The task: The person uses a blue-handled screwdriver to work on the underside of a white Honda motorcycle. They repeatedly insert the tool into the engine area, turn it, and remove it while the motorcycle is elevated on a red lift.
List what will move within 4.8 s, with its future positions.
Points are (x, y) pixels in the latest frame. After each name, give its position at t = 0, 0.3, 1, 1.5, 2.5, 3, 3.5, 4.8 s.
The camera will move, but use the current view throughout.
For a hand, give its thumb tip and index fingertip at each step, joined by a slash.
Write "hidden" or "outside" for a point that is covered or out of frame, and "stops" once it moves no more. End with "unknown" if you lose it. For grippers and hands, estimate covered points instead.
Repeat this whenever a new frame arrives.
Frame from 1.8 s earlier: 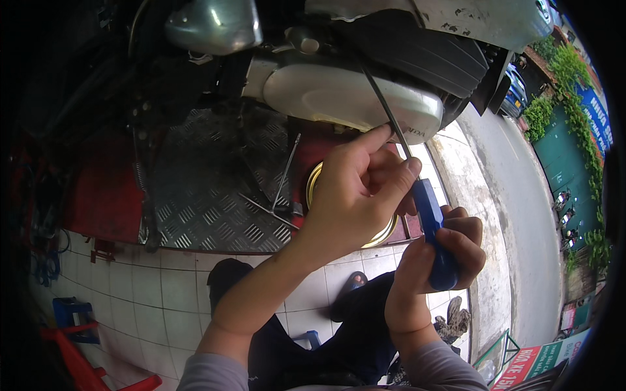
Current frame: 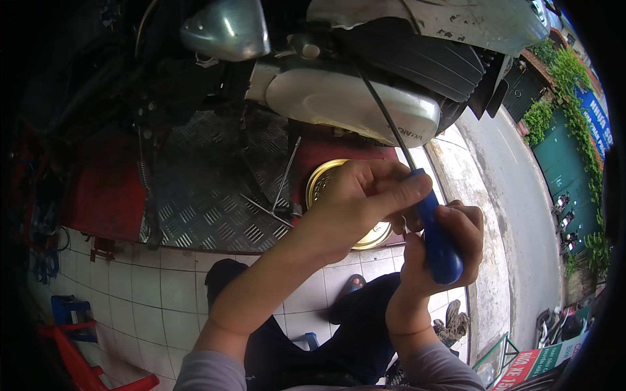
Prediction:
blue-handled screwdriver: (416, 173) (417, 175) (418, 170) (409, 177) (397, 172) (398, 178) (395, 185) (394, 184)
left hand: (423, 179)/(425, 195) (419, 182)/(428, 193) (413, 185)/(433, 182) (416, 196)/(430, 184) (389, 194)/(416, 184) (393, 200)/(416, 190) (400, 208)/(418, 193) (394, 205)/(409, 182)
right hand: (391, 225)/(445, 207) (392, 264)/(466, 244) (394, 285)/(466, 246) (392, 270)/(428, 250) (376, 257)/(438, 229) (387, 270)/(431, 245) (380, 273)/(427, 248) (382, 270)/(411, 260)

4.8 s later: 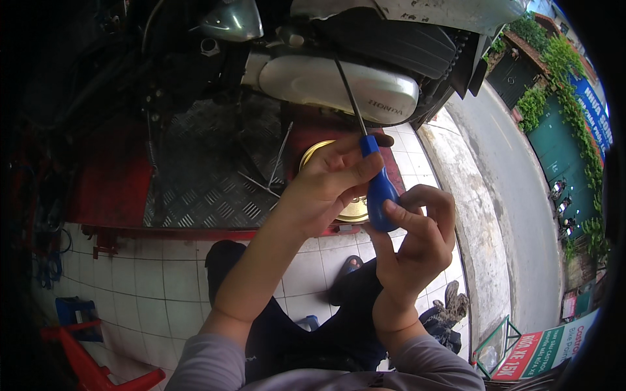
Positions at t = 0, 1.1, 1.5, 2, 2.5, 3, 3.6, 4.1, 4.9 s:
blue-handled screwdriver: (368, 140) (366, 136) (368, 140) (369, 144) (376, 144) (370, 143) (371, 144) (381, 144) (373, 147)
left hand: (369, 157)/(385, 142) (362, 155)/(375, 134) (373, 157)/(382, 138) (377, 158)/(385, 140) (379, 160)/(387, 142) (377, 157)/(384, 138) (376, 160)/(385, 139) (372, 154)/(396, 134) (376, 161)/(382, 137)
right hand: (366, 219)/(388, 202) (361, 220)/(411, 182) (360, 227)/(377, 204) (357, 226)/(405, 199) (369, 221)/(401, 200) (371, 226)/(392, 200) (366, 218)/(377, 205) (382, 220)/(420, 186) (387, 213)/(387, 188)

